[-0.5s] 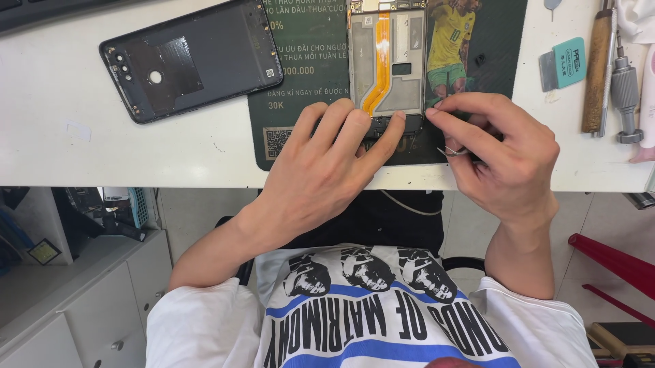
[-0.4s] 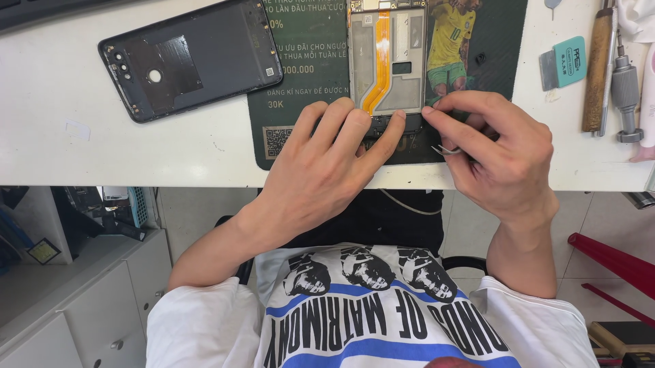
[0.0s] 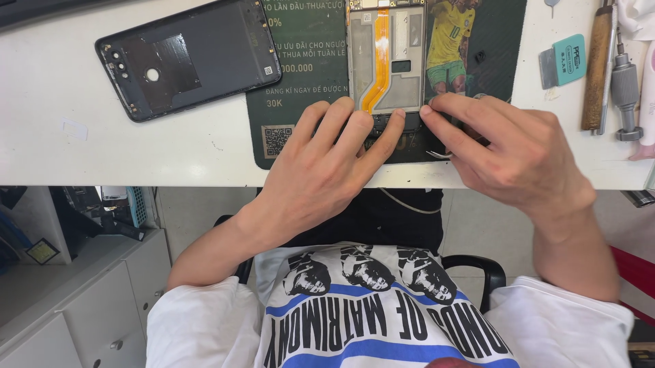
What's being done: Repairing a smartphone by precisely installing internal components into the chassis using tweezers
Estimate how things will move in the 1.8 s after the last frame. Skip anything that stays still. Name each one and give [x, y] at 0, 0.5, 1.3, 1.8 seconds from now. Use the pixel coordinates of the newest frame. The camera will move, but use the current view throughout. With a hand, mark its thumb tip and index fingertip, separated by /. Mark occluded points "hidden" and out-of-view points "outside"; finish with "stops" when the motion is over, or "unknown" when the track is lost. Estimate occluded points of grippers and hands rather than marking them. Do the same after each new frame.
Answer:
curved metal tweezers: [441, 155] [454, 140] [438, 141] [438, 134]
left hand: [364, 131]/[397, 111] [368, 129]/[396, 114] [367, 131]/[385, 117] [348, 141]/[374, 115]
right hand: [459, 114]/[429, 113] [452, 113]/[422, 117] [449, 119]/[416, 117] [423, 121]/[402, 118]

